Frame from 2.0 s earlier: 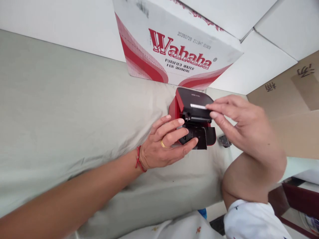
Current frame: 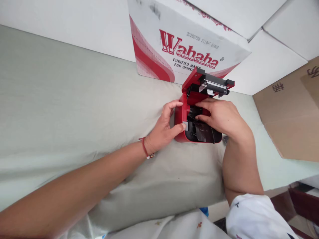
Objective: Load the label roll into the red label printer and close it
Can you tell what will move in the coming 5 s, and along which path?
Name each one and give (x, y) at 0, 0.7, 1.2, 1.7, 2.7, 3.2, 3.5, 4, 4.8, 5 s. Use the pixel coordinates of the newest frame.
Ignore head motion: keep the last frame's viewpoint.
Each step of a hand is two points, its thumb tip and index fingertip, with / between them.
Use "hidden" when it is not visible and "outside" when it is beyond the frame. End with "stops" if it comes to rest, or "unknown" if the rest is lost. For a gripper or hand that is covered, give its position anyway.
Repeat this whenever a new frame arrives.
black label roll: (200, 119) (245, 138) (218, 156) stops
black label roll: (225, 140) (231, 137) (233, 137) (235, 137) (205, 119) (201, 114) (199, 115) (199, 121) (203, 133) (203, 133)
left hand: (184, 125)/(182, 105) (184, 124)/(181, 106) (183, 121)/(180, 110) (155, 208)/(167, 191) (197, 147)/(207, 142) (196, 137)/(209, 135) (201, 141)/(205, 141) (202, 143)/(203, 147) (202, 143)/(204, 149) (202, 143)/(204, 151)
right hand: (199, 113)/(194, 107) (245, 137)/(250, 129) (242, 135)/(242, 132) (239, 137)/(241, 133) (202, 117)/(192, 110) (198, 108)/(194, 109) (197, 102)/(192, 106) (207, 111)/(203, 113) (222, 118)/(206, 125) (222, 118)/(207, 127)

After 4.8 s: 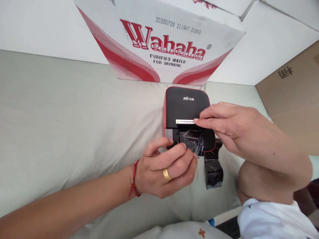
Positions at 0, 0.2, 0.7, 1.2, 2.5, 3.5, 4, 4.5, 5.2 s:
red and black label printer: (188, 118) (187, 119) (188, 119) (188, 120) (188, 112) (188, 106) (187, 108) (189, 109) (188, 117)
black label roll: (213, 167) (213, 167) (213, 167) (213, 167) (213, 167) (195, 126) (189, 123) (185, 122) (185, 122)
black label roll: (192, 141) (193, 141) (190, 143) (190, 142) (228, 143) stops
left hand: (190, 155)/(194, 162) (190, 156)/(194, 165) (173, 135)/(164, 98) (174, 138)/(167, 88) (168, 128)/(164, 92) (171, 130)/(164, 92) (170, 130)/(166, 93) (169, 130)/(160, 92) (170, 137)/(165, 97)
right hand: (213, 122)/(195, 131) (213, 122)/(197, 133) (215, 138)/(192, 144) (227, 156)/(203, 159) (260, 157)/(243, 146) (194, 116)/(182, 108) (184, 106)/(175, 99) (208, 93)/(204, 56) (216, 109)/(194, 100)

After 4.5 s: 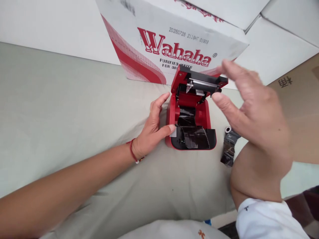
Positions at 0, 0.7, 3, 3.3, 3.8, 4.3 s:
red and black label printer: (193, 112) (193, 119) (195, 112) stops
black label roll: (189, 123) (189, 123) (189, 123) (189, 123) (197, 110) hidden
left hand: (175, 129)/(169, 93) (176, 136)/(173, 98) (174, 131)/(173, 96) stops
right hand: (214, 98)/(212, 64) (220, 113)/(201, 103) unknown

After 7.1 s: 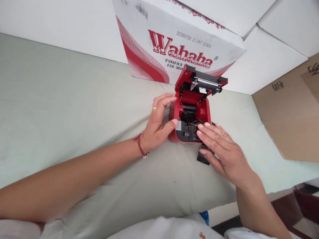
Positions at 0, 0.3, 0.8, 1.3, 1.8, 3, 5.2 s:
red and black label printer: (192, 108) (193, 107) (194, 108) (195, 112) (193, 114) (193, 115) (194, 111)
black label roll: (190, 118) (191, 116) (192, 119) (195, 125) (198, 133) (197, 133) (248, 146)
left hand: (177, 121)/(178, 99) (187, 150)/(199, 142) (189, 143)/(199, 142) (190, 144)/(200, 144) (192, 144)/(198, 146) (181, 125)/(179, 88) (180, 124)/(181, 96)
right hand: (202, 149)/(195, 134) (203, 152)/(197, 142) (224, 102)/(222, 86) (220, 94)/(212, 80) (205, 128)/(196, 119) (205, 150)/(199, 140) (250, 149)/(237, 139)

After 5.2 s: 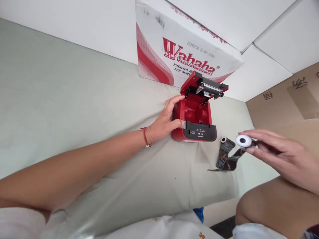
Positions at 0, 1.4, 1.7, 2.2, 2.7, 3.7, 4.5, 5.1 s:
black label roll: (225, 151) (225, 151) (225, 151) (225, 151) (225, 151) (198, 132) (196, 119) (229, 143)
black label roll: (244, 144) (227, 145) (227, 145) (227, 145) (227, 145) (227, 145) hidden hidden
right hand: (245, 147)/(234, 138) (216, 95)/(218, 73) (217, 112)/(202, 114) (217, 118)/(199, 122) (217, 116)/(200, 121) (215, 134)/(199, 140) (195, 112)/(192, 109) (230, 140)/(229, 135)

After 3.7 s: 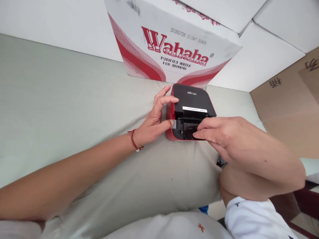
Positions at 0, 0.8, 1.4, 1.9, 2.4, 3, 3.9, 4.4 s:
red and black label printer: (190, 113) (189, 106) (190, 108) (190, 107) (189, 108) stops
black label roll: (192, 131) (191, 117) (225, 142) (206, 158) stops
black label roll: (221, 161) hidden hidden (227, 145) (253, 149) (192, 113) (188, 118) (187, 118)
left hand: (174, 123)/(177, 100) (175, 122)/(176, 96) (175, 122)/(176, 97) (174, 121)/(176, 97) (175, 121)/(176, 97) (176, 122)/(177, 97) (176, 130)/(183, 117) (185, 145)/(198, 145)
right hand: (210, 133)/(193, 140) (189, 109)/(187, 106) (228, 138)/(227, 132) (231, 140)/(229, 135) (257, 160)/(252, 143) (192, 108)/(186, 99) (201, 146)/(191, 136) (232, 105)/(224, 92)

